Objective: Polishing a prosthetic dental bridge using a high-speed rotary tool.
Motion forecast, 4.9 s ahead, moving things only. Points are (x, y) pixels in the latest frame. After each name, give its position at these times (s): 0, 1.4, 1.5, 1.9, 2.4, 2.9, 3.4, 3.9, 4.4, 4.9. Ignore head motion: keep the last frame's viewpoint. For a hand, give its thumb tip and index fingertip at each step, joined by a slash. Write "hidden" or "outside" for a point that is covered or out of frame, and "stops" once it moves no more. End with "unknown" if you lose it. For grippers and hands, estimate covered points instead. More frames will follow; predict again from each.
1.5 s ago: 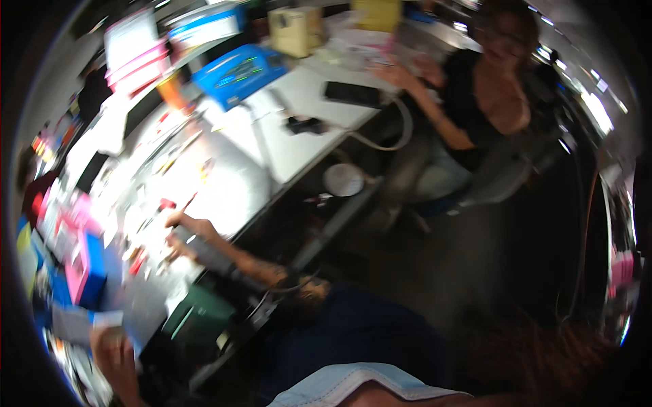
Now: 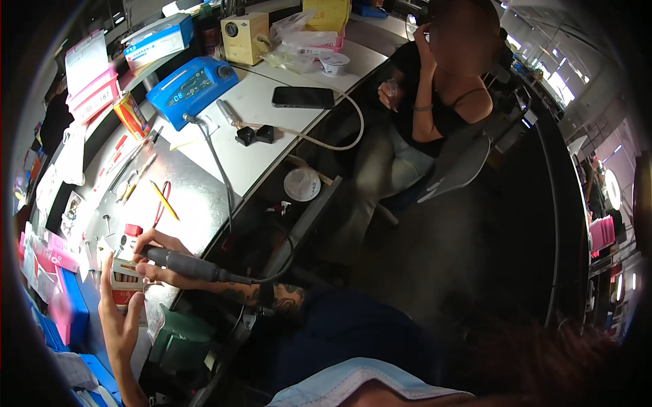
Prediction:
dark gray rotary handpiece: (183, 265) (180, 277) (179, 278) (185, 270) (187, 266) (184, 242) (191, 242) (187, 248) (190, 268) (185, 263)
white and red cigarette pack: (126, 281) (129, 290) (128, 289) (104, 301) hidden outside (160, 392) (160, 392) hidden hidden
left hand: (134, 297)/(105, 254) (117, 283)/(107, 259) (118, 283)/(107, 258) (95, 302)/(84, 284) unknown
right hand: (140, 271)/(138, 251) (139, 278)/(133, 264) (139, 278)/(133, 264) (139, 260)/(137, 248) (145, 258)/(143, 247) (149, 241)/(144, 225) (157, 238)/(150, 223) (154, 249)/(147, 234) (152, 264)/(144, 251) (152, 262)/(145, 249)

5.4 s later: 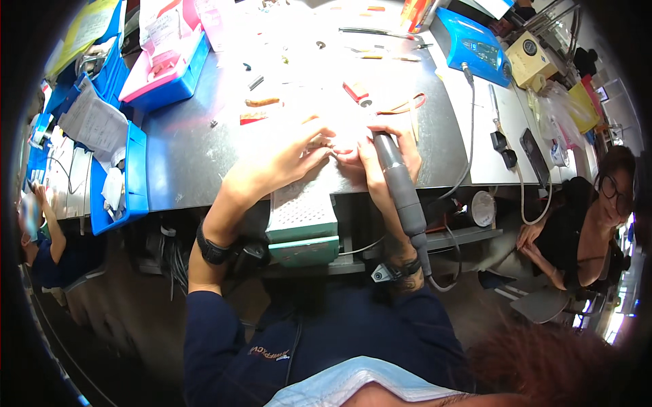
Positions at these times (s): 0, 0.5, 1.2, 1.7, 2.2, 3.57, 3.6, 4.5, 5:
dark gray rotary handpiece: (399, 186) (392, 179) (410, 91) (379, 93) (362, 112) (382, 121) (384, 123) (374, 128) (375, 127)
small white dental bridge piece: hidden hidden (311, 86) (284, 73) (275, 75) hidden hidden (278, 87) (282, 83)
left hand: (328, 152)/(328, 134) (325, 145)/(326, 135) (293, 102)/(294, 87) (262, 88)/(261, 73) (254, 90)/(251, 74) (264, 81)/(259, 71) (270, 80)/(264, 69) (276, 89)/(259, 61) (276, 89)/(258, 58)
right hand: (365, 140)/(372, 124) (358, 139)/(362, 123) (352, 38)/(352, 30) (321, 54)/(329, 38) (309, 80)/(314, 57) (304, 89)/(306, 64) (310, 90)/(312, 66) (299, 106)/(300, 84) (301, 104)/(302, 84)

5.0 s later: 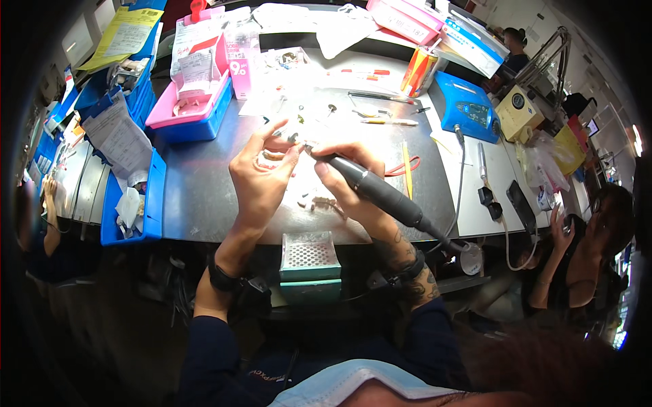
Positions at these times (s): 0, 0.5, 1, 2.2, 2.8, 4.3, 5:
dark gray rotary handpiece: (377, 191) (374, 198) (359, 183) (392, 174) (395, 179) (386, 183) (380, 192)
small white dental bridge piece: (301, 144) (290, 137) (281, 131) (306, 138) (310, 139) (304, 140) (301, 140)
left hand: (295, 150)/(282, 119) (286, 146)/(269, 118) (278, 142)/(271, 122) (298, 145)/(300, 132) stops
right hand: (318, 167)/(320, 151) (316, 170)/(314, 153) (320, 155)/(323, 135) (339, 151)/(339, 136) (333, 155)/(336, 138) (330, 160)/(335, 141) (327, 165)/(334, 148)

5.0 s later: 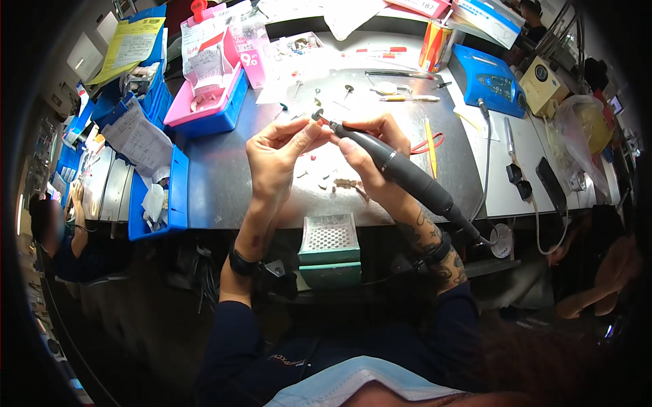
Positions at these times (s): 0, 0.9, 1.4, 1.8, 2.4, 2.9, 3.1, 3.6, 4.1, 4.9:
dark gray rotary handpiece: (399, 170) (394, 171) (384, 177) (387, 176) (387, 176) (393, 172) (386, 181) (410, 158) (405, 159) (397, 164)
left hand: (311, 128)/(311, 117) (312, 128)/(300, 111) (311, 127)/(293, 108) (310, 129)/(293, 109) (309, 131)/(292, 110) (308, 131)/(286, 108) (308, 130)/(287, 109) (313, 130)/(303, 115) (315, 131)/(308, 116) (314, 133)/(295, 111)
right hand: (342, 144)/(349, 127) (337, 141)/(348, 122) (329, 148)/(337, 128) (332, 147)/(340, 128) (328, 152)/(336, 129) (338, 144)/(348, 123) (329, 154)/(340, 132) (354, 124)/(358, 108) (353, 134)/(355, 112) (339, 147)/(347, 127)

